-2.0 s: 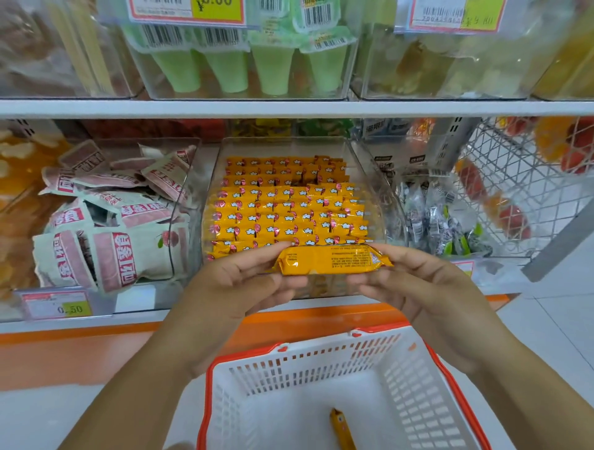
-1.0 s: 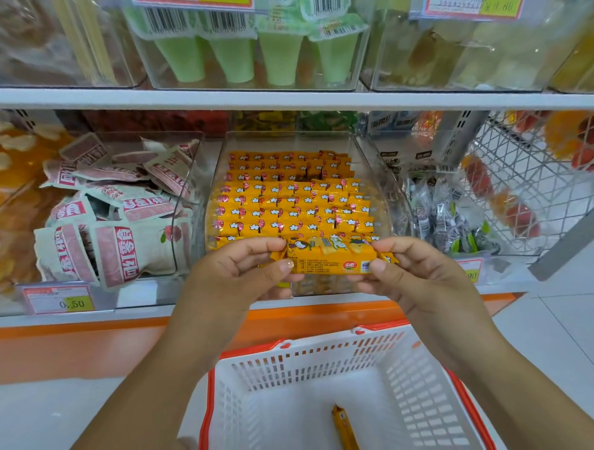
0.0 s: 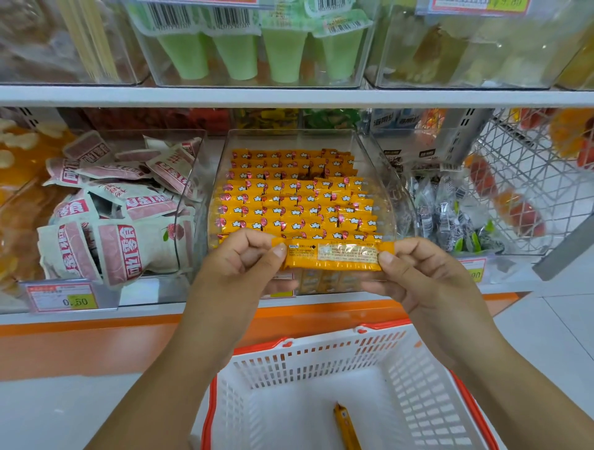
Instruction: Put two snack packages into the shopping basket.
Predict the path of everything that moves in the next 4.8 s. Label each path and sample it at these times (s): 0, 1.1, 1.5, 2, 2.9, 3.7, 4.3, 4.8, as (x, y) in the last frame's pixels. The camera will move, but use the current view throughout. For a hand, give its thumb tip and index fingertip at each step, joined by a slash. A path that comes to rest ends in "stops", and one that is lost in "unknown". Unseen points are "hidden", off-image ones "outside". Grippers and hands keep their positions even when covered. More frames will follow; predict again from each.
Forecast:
orange wrapped snack bar: (332, 254) (334, 255) (332, 158) (310, 164) hidden hidden hidden hidden
orange wrapped snack bar: hidden hidden hidden hidden (327, 164) (341, 267) (340, 252) (335, 252)
left hand: (279, 248)/(281, 248) (291, 247)/(298, 237) (295, 226)/(284, 201) (295, 231)/(285, 216) (294, 231)/(283, 198) (293, 275)/(303, 250) (283, 262)/(304, 249) (280, 245)/(289, 232)
right hand: (390, 265)/(385, 255) (375, 256)/(378, 257) (345, 158)/(351, 151) (303, 174)/(302, 167) (344, 162)/(339, 160) (397, 277)/(382, 261) (391, 260)/(383, 252) (389, 258)/(386, 251)

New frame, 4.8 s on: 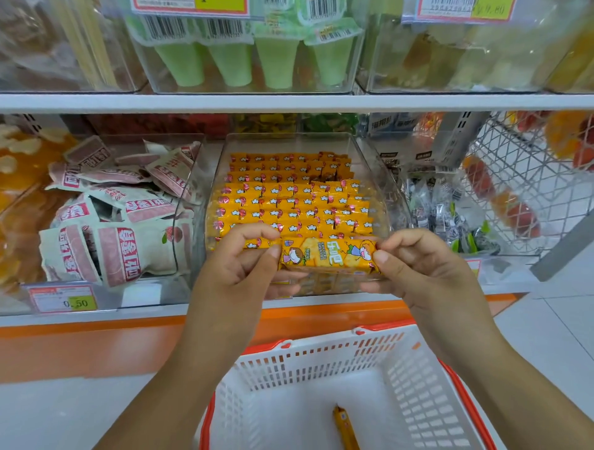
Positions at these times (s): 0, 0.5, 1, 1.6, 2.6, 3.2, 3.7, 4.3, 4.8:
orange wrapped snack bar: (329, 253) (326, 254) (322, 253) (325, 258) (334, 249) (334, 160) (318, 168) hidden hidden
left hand: (275, 246)/(284, 234) (275, 260)/(284, 231) (272, 247)/(281, 240) (275, 252)/(280, 249) (293, 241)/(306, 233) (304, 234)/(292, 216) (303, 238)/(290, 223) (303, 238)/(292, 220) (316, 251)/(297, 199)
right hand: (381, 259)/(379, 252) (376, 266)/(363, 246) (372, 274)/(357, 251) (372, 257)/(375, 251) (370, 249)/(360, 246) (341, 165)/(338, 146) (323, 175)/(310, 172) (339, 170)/(338, 173) (377, 223)/(379, 226)

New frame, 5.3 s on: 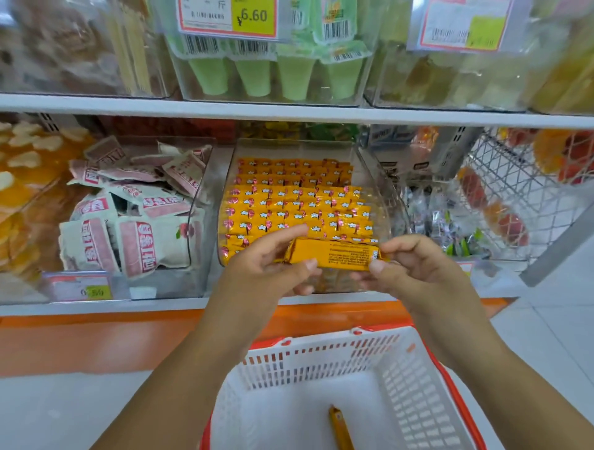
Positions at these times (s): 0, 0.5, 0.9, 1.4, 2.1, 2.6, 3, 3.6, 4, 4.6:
orange wrapped snack bar: (334, 254) (338, 247) (334, 249) (330, 248) (333, 249) (331, 250) (333, 249) (338, 248) (337, 238) (380, 186)
left hand: (310, 261)/(311, 226) (290, 259)/(302, 229) (289, 244)/(308, 246) (282, 239)/(289, 232) (284, 251)/(292, 237) (285, 245)/(291, 248) (286, 240)/(294, 229) (290, 250)/(302, 238) (296, 255)/(302, 237) (317, 218)/(320, 200)
right hand: (378, 265)/(378, 252) (386, 253)/(372, 243) (384, 251)/(385, 253) (379, 252)/(374, 246) (385, 257)/(374, 250) (381, 248)/(379, 257) (381, 252)/(377, 245) (388, 254)/(379, 243) (388, 258)/(373, 236) (392, 196)/(403, 174)

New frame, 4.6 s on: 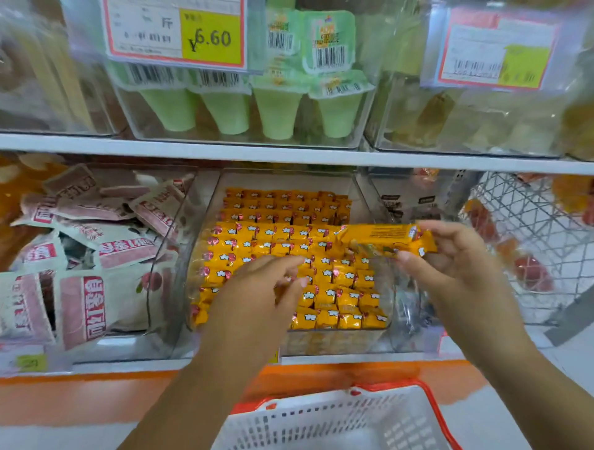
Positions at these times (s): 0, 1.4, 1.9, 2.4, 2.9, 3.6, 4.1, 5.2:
orange wrapped snack bar: hidden hidden (345, 204) (362, 286) (355, 353) (346, 333) (344, 333) (335, 343)
left hand: (307, 274)/(311, 249) (307, 225)/(330, 206) (303, 224)/(325, 207) (322, 280)/(341, 261) (305, 359)/(309, 321) (280, 314)/(297, 327) (298, 343)/(300, 302) (287, 315)/(295, 301)
right hand: (398, 251)/(411, 226) (342, 198)/(341, 198) (360, 183)/(357, 185) (420, 287)/(422, 292) (415, 362)/(395, 336) (403, 340)/(404, 337) (406, 377)/(386, 326) (388, 337)/(378, 322)

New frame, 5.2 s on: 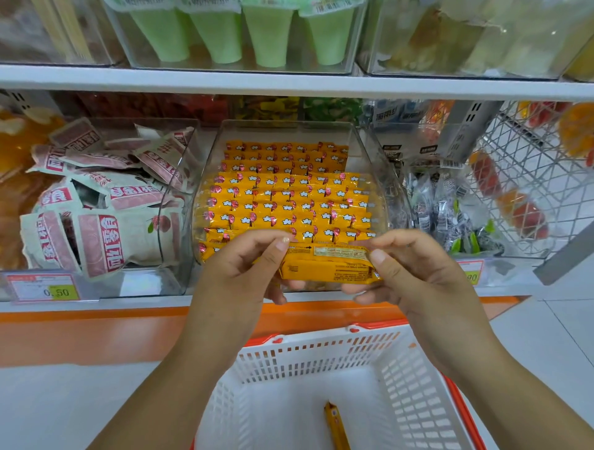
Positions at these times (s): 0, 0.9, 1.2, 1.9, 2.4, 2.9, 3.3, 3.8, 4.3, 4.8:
orange wrapped snack bar: (329, 263) (362, 141) (346, 156) hidden hidden hidden hidden hidden hidden hidden
orange wrapped snack bar: hidden hidden hidden hidden hidden (341, 156) (341, 264) (351, 266) (340, 256) (343, 251)
left hand: (285, 240)/(293, 229) (344, 176)/(334, 170) (340, 178)/(329, 160) (331, 177)/(327, 162) (331, 178)/(328, 160) (340, 175)/(328, 155) (341, 284)/(336, 245) (299, 266)/(313, 244) (285, 250)/(309, 245) (296, 256)/(300, 234)
right hand: (376, 253)/(369, 244) (362, 144)/(363, 127) (343, 160)/(345, 152) (340, 167)/(347, 170) (329, 150)/(334, 155) (366, 152)/(362, 153) (395, 263)/(402, 257) (407, 270)/(386, 255) (388, 257)/(391, 263) (392, 262)/(381, 244)

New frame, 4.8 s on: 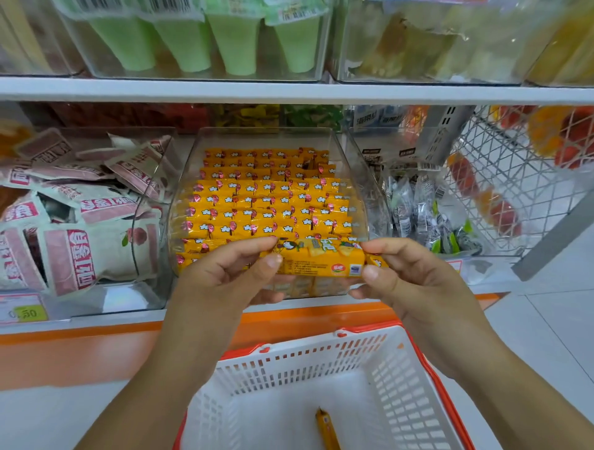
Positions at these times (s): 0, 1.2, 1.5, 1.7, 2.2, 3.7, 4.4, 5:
orange wrapped snack bar: (321, 258) (320, 259) (318, 259) (320, 261) (332, 240) hidden hidden hidden
orange wrapped snack bar: hidden hidden hidden hidden hidden hidden (302, 153) (323, 257)
left hand: (273, 265)/(278, 242) (272, 261)/(273, 245) (278, 270)/(279, 238) (271, 270)/(280, 246) (286, 230)/(292, 237) (304, 183)/(293, 158) (294, 181)/(282, 161) (309, 274)/(309, 241)
right hand: (368, 268)/(358, 249) (377, 265)/(375, 248) (365, 277)/(358, 253) (374, 271)/(362, 253) (359, 236)/(353, 225) (321, 148)/(325, 161) (306, 138)/(311, 142) (379, 258)/(388, 257)

